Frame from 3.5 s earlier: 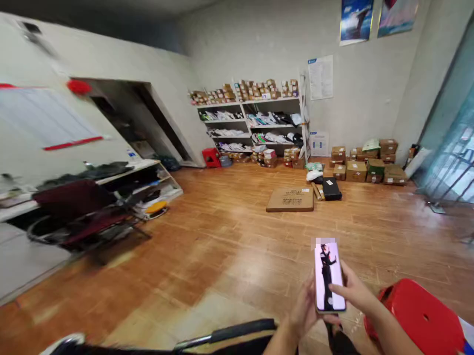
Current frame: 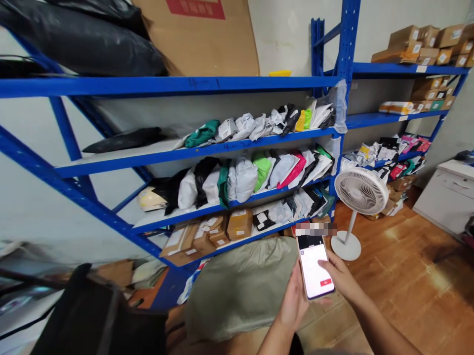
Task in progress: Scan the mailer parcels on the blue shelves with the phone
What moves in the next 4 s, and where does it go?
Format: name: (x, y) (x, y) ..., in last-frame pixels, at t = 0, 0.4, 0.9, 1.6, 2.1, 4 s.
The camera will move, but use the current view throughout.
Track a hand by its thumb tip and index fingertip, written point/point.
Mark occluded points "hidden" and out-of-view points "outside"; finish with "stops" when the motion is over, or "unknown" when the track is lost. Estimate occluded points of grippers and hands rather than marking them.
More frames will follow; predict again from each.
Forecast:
smartphone: (315, 264) (283, 238) (269, 230) (263, 225) (255, 222) (307, 170)
pink mailer bag: (293, 171) (293, 171) (293, 171) (293, 171) (293, 171) (290, 158)
left hand: (295, 266)/(305, 250) (266, 239)/(281, 230) (251, 230)/(271, 223) (246, 223)/(264, 217) (241, 219)/(258, 216) (291, 159)/(292, 162)
right hand: (317, 264)/(312, 257) (286, 238)/(284, 231) (270, 230)/(271, 221) (267, 227)/(266, 220) (259, 216)/(260, 218) (307, 168)/(304, 171)

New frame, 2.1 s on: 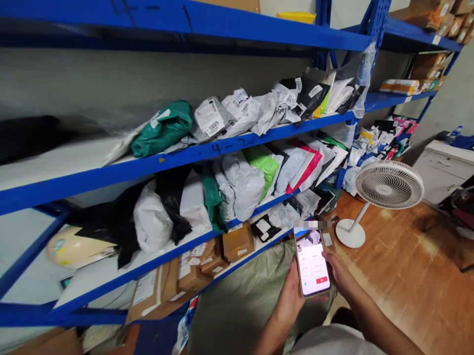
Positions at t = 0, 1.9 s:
smartphone: (312, 261) (331, 167)
pink mailer bag: (306, 166) (298, 152)
left hand: (293, 263)/(308, 248) (302, 153)/(302, 156)
right hand: (318, 252)/(310, 250) (332, 164)/(324, 167)

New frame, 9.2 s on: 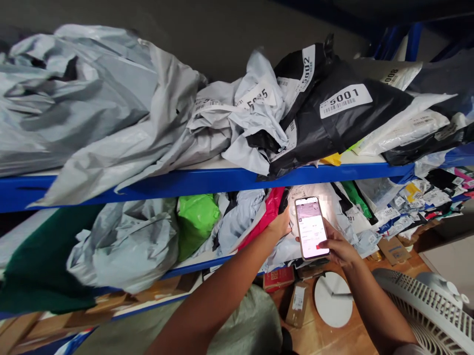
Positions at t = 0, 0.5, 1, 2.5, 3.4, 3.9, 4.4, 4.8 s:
smartphone: (312, 228) (345, 244) (347, 255) (288, 228) (286, 228) (294, 232) (344, 266) (337, 261)
pink mailer bag: (268, 213) (268, 213) (267, 214) (254, 230) (252, 231) (253, 231) (296, 207) (298, 212)
flat white mailer bag: (248, 212) (248, 212) (248, 212) hidden hidden hidden (269, 222) (265, 216)
black mailer bag: (284, 201) (284, 201) (303, 206) stops
crumpled white mailer bag: (323, 202) (318, 216) (325, 215) stops
left hand: (293, 224)/(294, 208) (280, 224)/(300, 220) (292, 219)/(291, 210) (272, 214)/(277, 204) (272, 214)/(277, 205) (272, 214)/(274, 207) (290, 229)/(290, 215) (296, 226)/(292, 218)
right hand: (316, 248)/(309, 214) (347, 267)/(345, 228) (368, 259)/(342, 244) (293, 218)/(287, 216) (291, 218)/(286, 215) (298, 255)/(296, 214) (358, 274)/(343, 249) (355, 276)/(339, 245)

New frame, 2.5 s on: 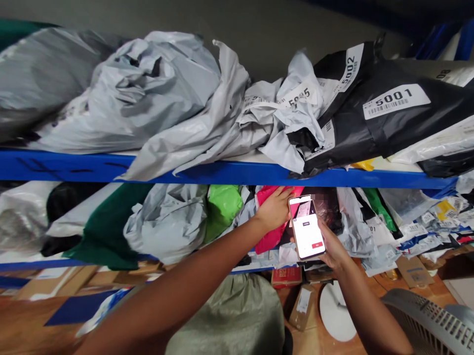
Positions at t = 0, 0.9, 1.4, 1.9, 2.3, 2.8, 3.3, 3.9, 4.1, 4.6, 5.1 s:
smartphone: (307, 228) (304, 227) (313, 232) (361, 277) (355, 270) (318, 241) (288, 223) (287, 223) (285, 223) (280, 225) (314, 239)
pink mailer bag: (273, 225) (271, 225) (272, 225) (316, 207) (320, 213) (286, 219) stops
flat white mailer bag: hidden hidden hidden (288, 219) (284, 212) (264, 227) (260, 230) (260, 230) (260, 229) (256, 229) (261, 226)
left hand: (290, 211)/(296, 203) (290, 212)/(296, 203) (291, 211)/(293, 205) (307, 228)/(308, 215) (314, 227)/(310, 218) (276, 199)/(277, 196) (268, 202)/(272, 195) (268, 201)/(273, 195) (268, 202)/(272, 196) (266, 201)/(269, 194) (275, 206)/(283, 201)
right hand: (313, 219)/(306, 216) (311, 218)/(304, 214) (317, 256)/(315, 215) (377, 289)/(361, 259) (375, 290)/(357, 254) (327, 256)/(319, 225) (291, 220)/(288, 213) (291, 221)/(289, 213) (290, 221)/(287, 212) (283, 222)/(285, 213) (328, 234)/(313, 231)

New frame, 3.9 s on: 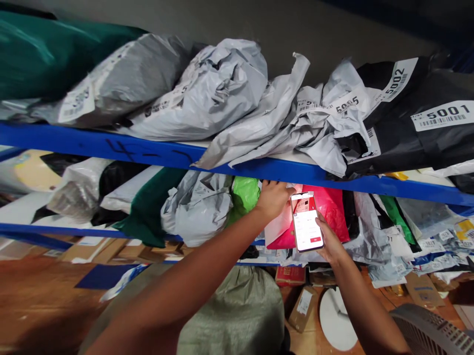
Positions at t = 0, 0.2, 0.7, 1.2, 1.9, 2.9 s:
smartphone: (307, 221) (306, 221) (300, 222) (333, 240) (334, 211) (315, 217)
flat white mailer bag: (278, 225) (278, 224) (275, 223) (280, 222) (285, 205) (281, 217)
left hand: (288, 198)/(293, 193) (288, 199)/(292, 194) (287, 198)/(290, 191) (295, 203)/(301, 200) (307, 210)/(309, 208) (293, 201)/(293, 201)
right hand: (312, 220)/(308, 212) (311, 219)/(307, 211) (305, 220)/(305, 211) (348, 236)/(331, 232) (344, 204)/(329, 202) (317, 220)/(315, 203)

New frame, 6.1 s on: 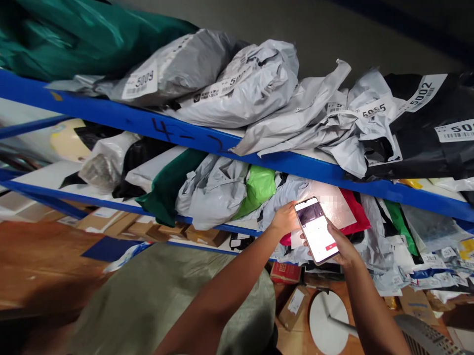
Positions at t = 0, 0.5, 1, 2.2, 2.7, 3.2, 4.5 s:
smartphone: (317, 231) (313, 230) (317, 233) (312, 200) (296, 186) (290, 188) (295, 199)
flat white mailer bag: hidden hidden (331, 210) (306, 228) stops
light grey mailer bag: (282, 198) (282, 198) (282, 198) (285, 206) (278, 210) (275, 211) (273, 211)
right hand: (325, 226)/(313, 219) (320, 224)/(311, 219) (325, 241)/(316, 222) (322, 195)/(312, 186) (301, 172)/(294, 172) (293, 177)/(286, 180) (297, 212)/(297, 186)

